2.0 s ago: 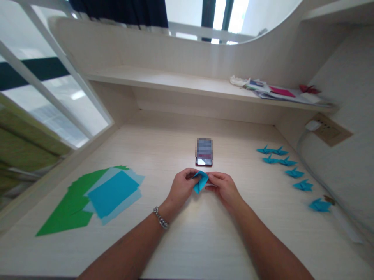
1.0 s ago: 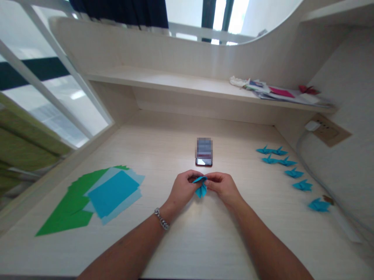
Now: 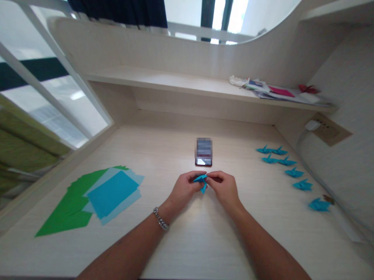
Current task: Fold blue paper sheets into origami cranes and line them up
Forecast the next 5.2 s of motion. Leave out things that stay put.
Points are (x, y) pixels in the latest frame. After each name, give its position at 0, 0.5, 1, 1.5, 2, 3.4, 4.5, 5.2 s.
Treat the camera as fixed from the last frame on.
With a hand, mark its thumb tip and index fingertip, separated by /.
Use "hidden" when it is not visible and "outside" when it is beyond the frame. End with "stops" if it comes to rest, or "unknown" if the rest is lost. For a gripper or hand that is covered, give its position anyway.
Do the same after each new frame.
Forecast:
left hand: (206, 184)/(207, 174) (209, 189)/(207, 173) (205, 183)/(209, 174) (205, 185)/(208, 173) (206, 179)/(207, 178) (210, 189)/(207, 195) (207, 184)/(207, 184) (206, 181)/(206, 175)

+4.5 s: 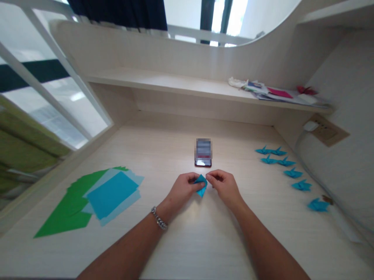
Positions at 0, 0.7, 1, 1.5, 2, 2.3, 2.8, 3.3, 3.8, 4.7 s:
partly folded blue paper crane: (201, 186) (203, 185) (204, 182) (208, 180) (205, 179) (204, 179) (203, 179) (204, 182) (207, 188) (204, 190)
left hand: (206, 185)/(206, 184) (205, 182)/(205, 176) (207, 186)/(206, 176) (204, 177)/(207, 174) (204, 178)/(206, 177) (204, 179)/(204, 177) (204, 178)/(203, 177) (205, 179)/(205, 181) (210, 184)/(208, 187) (206, 181)/(207, 185)

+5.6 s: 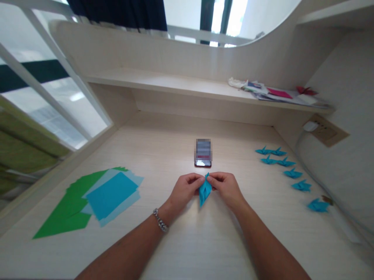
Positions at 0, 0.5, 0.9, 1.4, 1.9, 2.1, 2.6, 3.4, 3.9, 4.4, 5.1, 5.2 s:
partly folded blue paper crane: (205, 191) (204, 191) (205, 192) (205, 194) (204, 195) (205, 194) (208, 191) (203, 179) (203, 180) (206, 178) stops
left hand: (206, 179)/(207, 182) (206, 179)/(207, 183) (205, 178)/(207, 182) (205, 180)/(205, 185) (205, 178)/(206, 184) (205, 180)/(207, 185) (209, 183)/(209, 189) (203, 175)/(205, 175) (203, 175)/(204, 177) (205, 178)/(205, 173) stops
right hand: (207, 179)/(205, 180) (205, 181)/(203, 181) (207, 179)/(204, 178) (205, 181)/(203, 180) (206, 180)/(204, 179) (206, 179)/(205, 179) (212, 173)/(210, 177) (205, 178)/(203, 176) (204, 180)/(203, 178) (206, 178)/(204, 176) (208, 176)/(207, 174) (209, 175)/(208, 173)

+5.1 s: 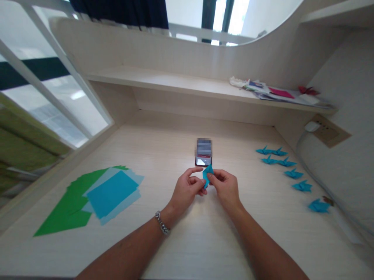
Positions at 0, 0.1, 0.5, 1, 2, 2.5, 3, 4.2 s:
partly folded blue paper crane: (207, 176) (207, 176) (208, 175) (208, 174) (206, 177) (205, 181) (204, 182) (210, 180)
left hand: (207, 181)/(204, 170) (207, 182)/(205, 171) (207, 184)/(204, 172) (208, 180)/(208, 187) (209, 183)/(207, 192) (205, 181)/(203, 175) (202, 180)/(203, 179) (209, 188)/(207, 191)
right hand: (209, 175)/(207, 173) (209, 174)/(208, 173) (210, 174)/(209, 173) (210, 174)/(209, 172) (206, 178)/(205, 176) (206, 179)/(204, 177) (208, 181)/(207, 177) (204, 181)/(206, 181)

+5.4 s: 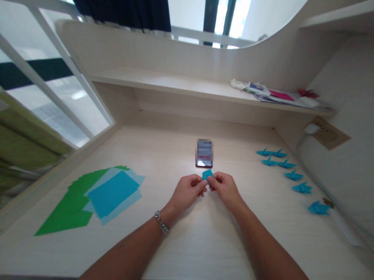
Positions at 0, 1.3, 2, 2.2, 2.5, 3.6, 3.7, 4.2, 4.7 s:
partly folded blue paper crane: (207, 177) (203, 183) (204, 181) (204, 177) stops
left hand: (208, 181)/(207, 188) (205, 177)/(205, 183) (203, 176)/(201, 172) (202, 176)/(199, 170) (205, 179)/(203, 176) (202, 176)/(200, 175) (202, 176)/(201, 174) (204, 177)/(202, 172) (206, 180)/(204, 180)
right hand: (207, 178)/(209, 185) (207, 179)/(207, 179) (206, 180)/(208, 179) (208, 178)/(207, 173) (206, 180)/(206, 175) (205, 181)/(202, 175) (205, 181)/(202, 176) (207, 180)/(205, 177) (208, 179)/(206, 175)

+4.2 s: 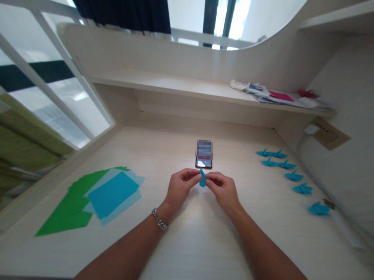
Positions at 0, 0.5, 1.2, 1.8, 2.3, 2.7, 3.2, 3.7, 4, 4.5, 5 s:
partly folded blue paper crane: (202, 179) (203, 178) (205, 183) (206, 186) (206, 187) (206, 187) (206, 189) (206, 189) (206, 190) (202, 186) (200, 189)
left hand: (203, 178)/(201, 173) (205, 181)/(203, 181) (206, 181)/(205, 180) (205, 181)/(205, 181) (205, 180)/(206, 180) (205, 180)/(207, 174) (206, 182)/(206, 172) (206, 182)/(205, 176) (206, 183)/(205, 178) (203, 179)/(203, 172) (202, 179)/(203, 182)
right hand: (206, 181)/(204, 178) (207, 180)/(205, 176) (206, 179)/(206, 177) (207, 179)/(207, 177) (207, 179)/(207, 177) (207, 178)/(208, 176) (207, 178)/(210, 177) (206, 182)/(211, 174) (207, 179)/(212, 174) (203, 185)/(203, 185) (201, 185)/(203, 187)

